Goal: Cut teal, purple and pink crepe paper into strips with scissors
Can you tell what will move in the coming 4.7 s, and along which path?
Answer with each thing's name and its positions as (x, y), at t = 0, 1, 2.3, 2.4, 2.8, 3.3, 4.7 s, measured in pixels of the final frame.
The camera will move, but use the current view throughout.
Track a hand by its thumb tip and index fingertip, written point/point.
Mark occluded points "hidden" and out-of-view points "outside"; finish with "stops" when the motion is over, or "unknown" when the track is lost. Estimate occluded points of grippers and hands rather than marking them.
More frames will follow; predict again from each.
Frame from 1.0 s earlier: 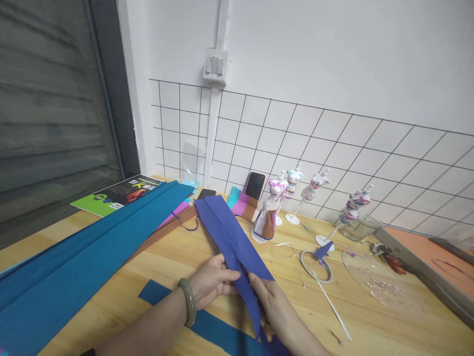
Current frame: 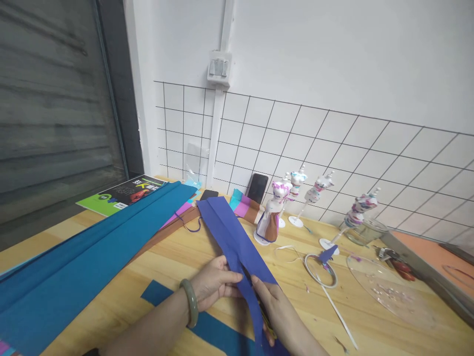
small dark scissors: (249, 277) (247, 279) (243, 270) stops
left hand: (247, 277)/(247, 265) (243, 270)/(242, 264) (246, 275)/(246, 262) (246, 275)/(246, 262) (244, 269)/(243, 262) (239, 265)/(235, 257) (240, 266)/(240, 259)
right hand: (249, 273)/(251, 314) (245, 275)/(249, 307) (241, 267)/(244, 295) (241, 267)/(243, 295) (242, 268)/(244, 294) (241, 265)/(242, 293) (240, 261)/(239, 286)

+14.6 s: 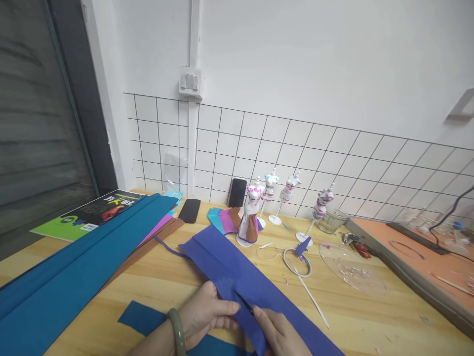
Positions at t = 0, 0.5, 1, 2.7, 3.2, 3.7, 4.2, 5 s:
purple crepe paper sheet: (246, 283) (246, 283) (246, 282) (239, 277) (238, 276) stops
small dark scissors: hidden (250, 305) (246, 300) (241, 291) (239, 290) (239, 290) (240, 289) (234, 286)
left hand: (244, 306)/(245, 293) (240, 293)/(237, 290) (240, 299)/(241, 290) (236, 291)/(236, 286) (237, 293)/(239, 286) (236, 291)/(238, 287) (232, 288)/(234, 281) (232, 290)/(235, 283)

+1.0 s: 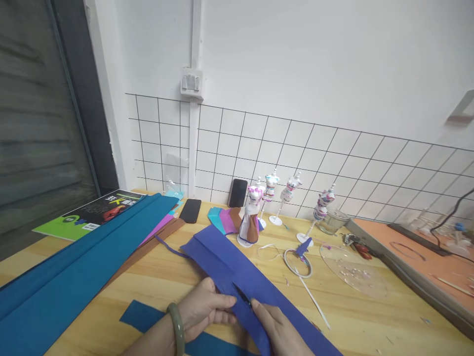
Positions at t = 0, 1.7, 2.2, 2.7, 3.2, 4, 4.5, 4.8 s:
purple crepe paper sheet: (247, 282) (240, 277) (239, 276) (239, 276) (239, 274) stops
small dark scissors: (247, 301) (242, 291) (240, 290) (240, 290) (241, 289) (236, 286) stops
left hand: (241, 300)/(242, 290) (237, 291)/(237, 286) (238, 293)/(240, 286) (237, 292)/(239, 287) (233, 288)/(235, 282) (233, 290)/(236, 283) (230, 280)/(231, 278) (227, 279)/(228, 272)
right hand: (248, 343)/(246, 317) (246, 308)/(241, 301) (241, 287)/(236, 311) (242, 287)/(240, 318) (244, 284)/(240, 312) (239, 280)/(236, 310) (238, 281)/(243, 310) (240, 281)/(241, 308)

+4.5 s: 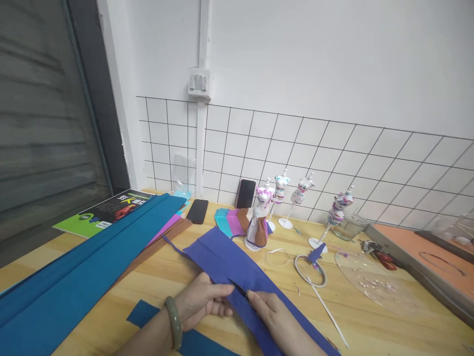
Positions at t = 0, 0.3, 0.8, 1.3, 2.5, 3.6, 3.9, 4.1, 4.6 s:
purple crepe paper sheet: (245, 278) (245, 277) (244, 277) (244, 276) (238, 273) (238, 269) (238, 269) (237, 268) (234, 267)
small dark scissors: (244, 293) (244, 292) (239, 288) (238, 286) (230, 278) (230, 277) (229, 276) (228, 274) (224, 272)
left hand: (237, 286)/(238, 284) (234, 284)/(234, 277) (235, 289)/(238, 279) (235, 287)/(236, 277) (227, 280)/(227, 274) (221, 269)/(221, 264) (221, 272)/(221, 263) (220, 272)/(220, 262) (219, 275)/(220, 266)
right hand: (245, 288)/(251, 319) (247, 288)/(249, 317) (242, 282)/(241, 309) (239, 281)/(239, 310) (232, 274)/(243, 299) (231, 274)/(237, 300) (231, 273)/(236, 299) (229, 270)/(236, 295) (225, 270)/(231, 295)

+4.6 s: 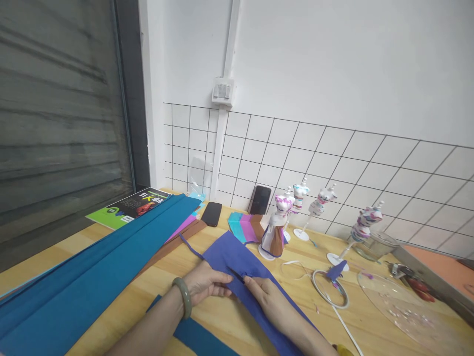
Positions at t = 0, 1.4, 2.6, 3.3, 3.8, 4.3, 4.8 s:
purple crepe paper sheet: (251, 274) (250, 270) (247, 267) stops
small dark scissors: (241, 277) (235, 273) (230, 268) (230, 269) (231, 270) (229, 278) (242, 276)
purple crepe paper strip: hidden hidden hidden hidden (232, 296) (229, 301) (222, 305)
left hand: (237, 280)/(237, 271) (231, 274)/(230, 264) (226, 270)/(224, 259) (225, 268)/(224, 258) (222, 265)/(221, 257) (216, 243)/(212, 249) (212, 244)/(208, 245)
right hand: (243, 275)/(248, 302) (237, 270)/(245, 295) (232, 266)/(240, 287) (232, 267)/(238, 288) (231, 265)/(238, 286) (229, 272)/(235, 295) (244, 267)/(243, 291)

